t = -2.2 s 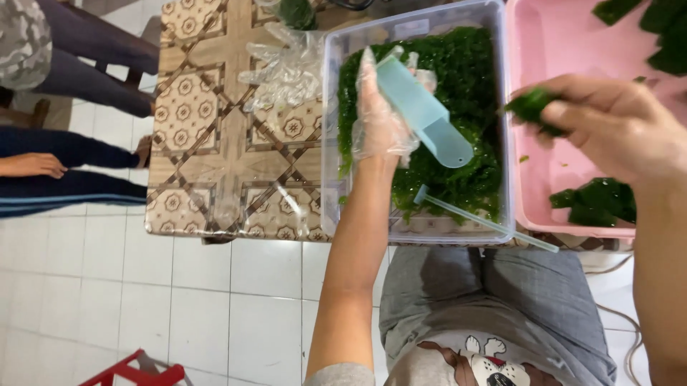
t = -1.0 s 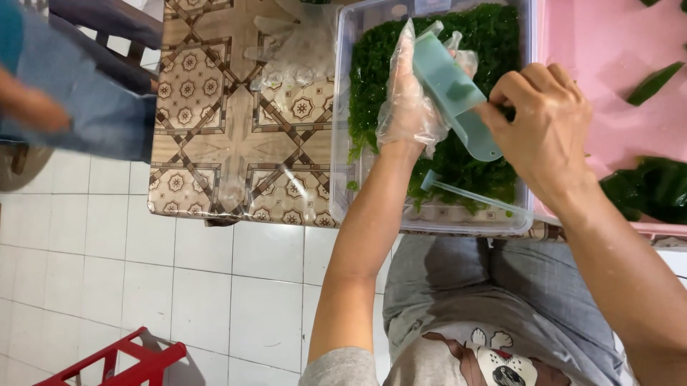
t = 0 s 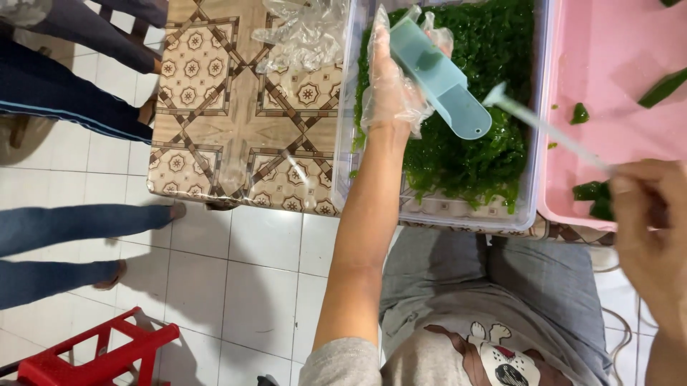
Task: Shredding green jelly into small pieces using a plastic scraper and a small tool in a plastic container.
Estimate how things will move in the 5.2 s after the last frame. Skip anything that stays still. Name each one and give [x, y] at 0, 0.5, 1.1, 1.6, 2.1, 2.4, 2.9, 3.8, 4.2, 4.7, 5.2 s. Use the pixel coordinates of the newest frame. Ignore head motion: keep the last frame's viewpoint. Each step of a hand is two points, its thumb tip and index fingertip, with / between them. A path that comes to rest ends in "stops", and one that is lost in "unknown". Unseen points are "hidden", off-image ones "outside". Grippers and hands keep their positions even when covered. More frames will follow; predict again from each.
light blue plastic jelly press tube: [437, 77] [446, 81] [465, 97] [468, 94] [469, 92] [468, 91] [471, 97] [478, 103] [474, 98] [459, 88] [446, 72]
light blue plastic plunger: [560, 138] [510, 142] [496, 128] [493, 127] [493, 125] [488, 122] [494, 118] [501, 119] [495, 122] [493, 126] [559, 137]
green jelly chunk: [428, 60] [439, 63] [440, 53] [442, 50] [442, 42] [440, 39] [440, 44] [444, 51] [442, 44] [423, 39] [403, 27]
left hand: [378, 26]/[407, 26] [383, 23]/[421, 19] [430, 21]/[447, 31] [432, 18]/[447, 28] [430, 17]/[449, 30] [428, 13]/[450, 31] [431, 19]/[454, 26] [437, 18]/[459, 40] [433, 15]/[457, 34] [388, 18]/[390, 4] [370, 18]/[411, 4]
right hand: [624, 181]/[618, 174] [542, 173]/[546, 166] [505, 142]/[508, 120] [487, 142]/[507, 118] [495, 126]/[511, 111] [495, 122]/[507, 101] [524, 101]/[525, 95] [523, 105]/[530, 114] [503, 116]/[504, 117] [491, 135]/[505, 109] [598, 175]/[602, 162]

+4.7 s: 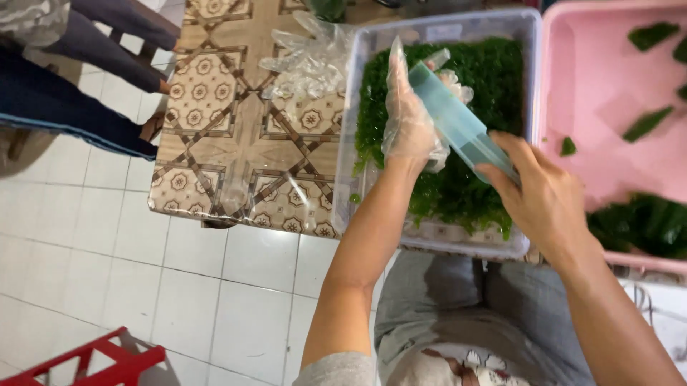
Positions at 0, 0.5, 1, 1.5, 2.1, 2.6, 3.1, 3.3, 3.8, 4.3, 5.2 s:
light blue plastic jelly press tube: [454, 120] [442, 106] [455, 114] [473, 125] [472, 121] [487, 122] [446, 112] [421, 114] [435, 138] [434, 143] [440, 138]
light blue plastic plunger: [486, 157] [549, 168] [513, 160] [494, 150] [492, 149] [512, 148] [506, 192] [569, 149] [530, 145] [518, 143] [517, 146]
green jelly chunk: [421, 75] [403, 65] [415, 71] [444, 77] [444, 75] [448, 63] [457, 91] [460, 102] [469, 129] [467, 138] [466, 132]
left hand: [390, 56]/[391, 43] [373, 56]/[410, 45] [392, 51]/[421, 43] [428, 53]/[449, 68] [430, 50]/[450, 71] [487, 65]/[486, 54] [464, 56]/[471, 57] [462, 103]/[441, 68] [471, 157]/[480, 130] [473, 164]/[469, 150] [477, 164]/[483, 152]
right hand: [484, 165]/[497, 141] [585, 205]/[589, 193] [549, 185]/[546, 180] [510, 150]/[519, 160] [512, 153]/[511, 164] [529, 161]/[530, 163] [537, 217]/[533, 216] [593, 193]/[584, 182] [552, 162]/[541, 139] [543, 159]/[530, 141] [550, 163]/[534, 148]

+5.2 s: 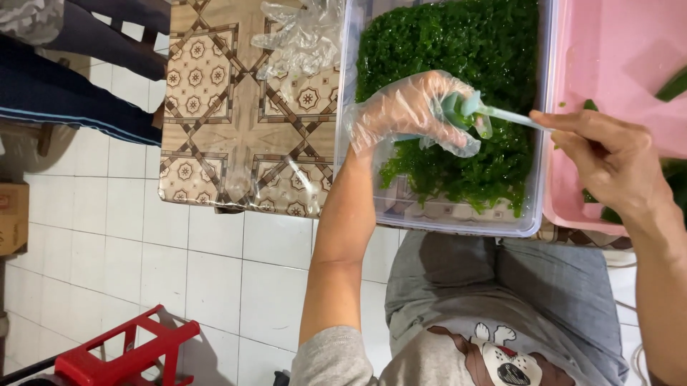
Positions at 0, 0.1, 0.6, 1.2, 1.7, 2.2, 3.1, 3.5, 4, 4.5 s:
light blue plastic jelly press tube: [432, 119] [431, 120] [434, 120] [445, 114] [444, 112] [442, 112] [438, 114] [442, 116] [448, 120] [445, 115]
light blue plastic plunger: [523, 119] [528, 122] [521, 122] [527, 124] [531, 129] [538, 111] [525, 124] [516, 118] [539, 128] [524, 128]
left hand: [473, 146]/[480, 131] [471, 146]/[470, 131] [470, 143]/[472, 130] [474, 143]/[478, 129] [471, 142]/[478, 120] [474, 143]/[479, 128] [475, 137]/[484, 114] [479, 141]/[489, 122] [481, 152]/[488, 133] [481, 144]/[484, 129]
right hand: [561, 136]/[542, 120] [570, 135]/[550, 122] [555, 137]/[539, 124] [570, 132]/[549, 123] [574, 137]/[556, 129] [575, 131]/[557, 122] [562, 141]/[550, 132] [556, 135]/[546, 129] [579, 136]/[566, 130] [561, 139]/[552, 132]

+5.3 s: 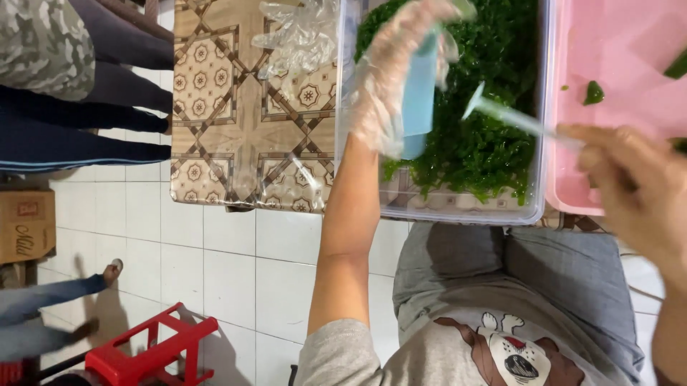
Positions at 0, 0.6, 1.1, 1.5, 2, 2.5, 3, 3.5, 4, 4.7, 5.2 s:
light blue plastic jelly press tube: [420, 91] [443, 77] [491, 90] [492, 87] [483, 78] [476, 73] [449, 68] [481, 83] [495, 88] [496, 92] [492, 84]
light blue plastic plunger: [530, 125] [510, 146] [517, 119] [517, 119] [517, 107] [515, 114] [574, 132] [529, 123] [525, 111] [518, 116] [514, 108]
green jelly chunk: [425, 57] [401, 29] [456, 32] [460, 29] [434, 28] [413, 31] [383, 34] [427, 33] [447, 42] [455, 39] [448, 32]
left hand: [435, 18]/[452, 15] [377, 9]/[415, 8] outside/[474, 7] outside/[473, 14] [415, 0]/outside [373, 24]/outside [350, 22]/[388, 16] [407, 3]/[439, 8] [438, 12]/[460, 14] [441, 3]/[471, 20] [436, 1]/[471, 12]
right hand: [597, 158]/[567, 136] [538, 172]/[536, 158] [545, 117]/[547, 106] [517, 117]/[531, 102] [510, 120]/[526, 85] [538, 162]/[551, 128] [633, 179]/[627, 168] [563, 149]/[565, 160] [536, 113]/[558, 126] [539, 116]/[541, 110] [534, 104]/[532, 109]

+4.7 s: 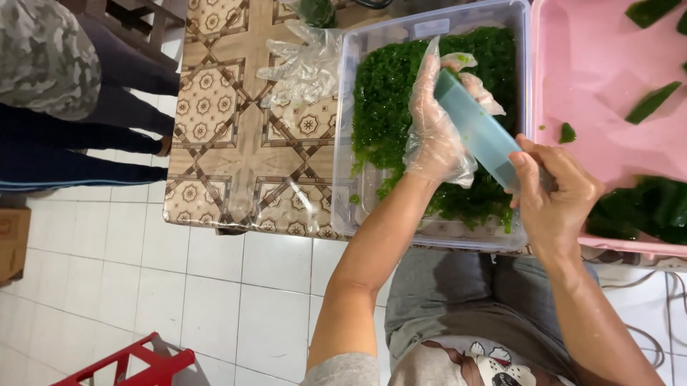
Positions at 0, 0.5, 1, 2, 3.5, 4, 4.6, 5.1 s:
light blue plastic jelly press tube: [481, 129] [477, 122] [467, 122] [468, 124] [463, 101] [458, 119] [423, 81] [450, 91]
light blue plastic plunger: [500, 150] [497, 143] [496, 148] [489, 148] [507, 142] [492, 142] [509, 159] [603, 111]
green jelly chunk: [444, 83] [439, 76] [433, 72] [439, 72] hidden hidden [377, 34] [483, 82]
left hand: [433, 53]/[458, 68] [429, 51]/[458, 62] [407, 47]/[450, 61] [431, 55]/[451, 63] [421, 51]/[434, 49] [405, 56]/[420, 66] [429, 61]/[416, 34] [473, 84]/[473, 59]
right hand: [519, 151]/[520, 146] [514, 140]/[513, 145] [523, 155]/[527, 154] [503, 164]/[504, 171] [520, 162]/[528, 150] [527, 154]/[540, 163] [549, 189]/[538, 179] [640, 166]/[627, 149]

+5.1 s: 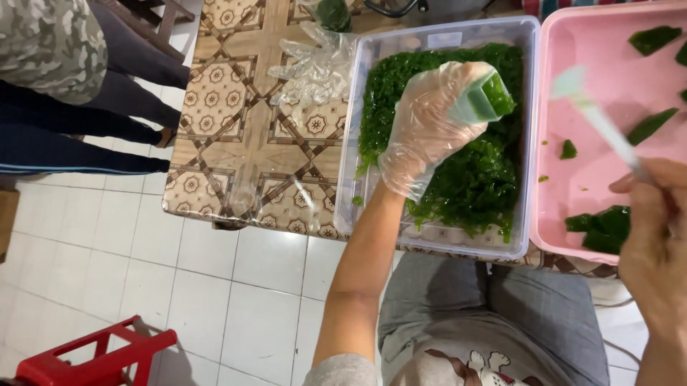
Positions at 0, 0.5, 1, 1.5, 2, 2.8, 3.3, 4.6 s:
light blue plastic jelly press tube: [464, 102] [440, 112] [431, 111] [427, 111] [431, 110] [433, 107] [430, 106] [426, 89]
light blue plastic plunger: [609, 131] [524, 135] [514, 135] [515, 145] [516, 135] [518, 144] [517, 151] [516, 186]
green jelly chunk: [497, 95] [472, 113] [470, 114] [465, 117] [470, 120] [467, 113] [467, 120] hidden
left hand: [487, 97]/[490, 73] [466, 100]/[460, 108] [463, 98]/[464, 91] [461, 99]/[452, 109] [455, 98]/[460, 103] [463, 94]/[456, 102] [455, 95]/[458, 105] [382, 41]/[387, 28]
right hand: [641, 186]/[629, 168] [546, 171]/[536, 140] [530, 161]/[527, 136] [546, 163]/[530, 144] [545, 159]/[536, 136] [548, 167]/[535, 148] [559, 168]/[538, 153] [544, 209]/[544, 199]

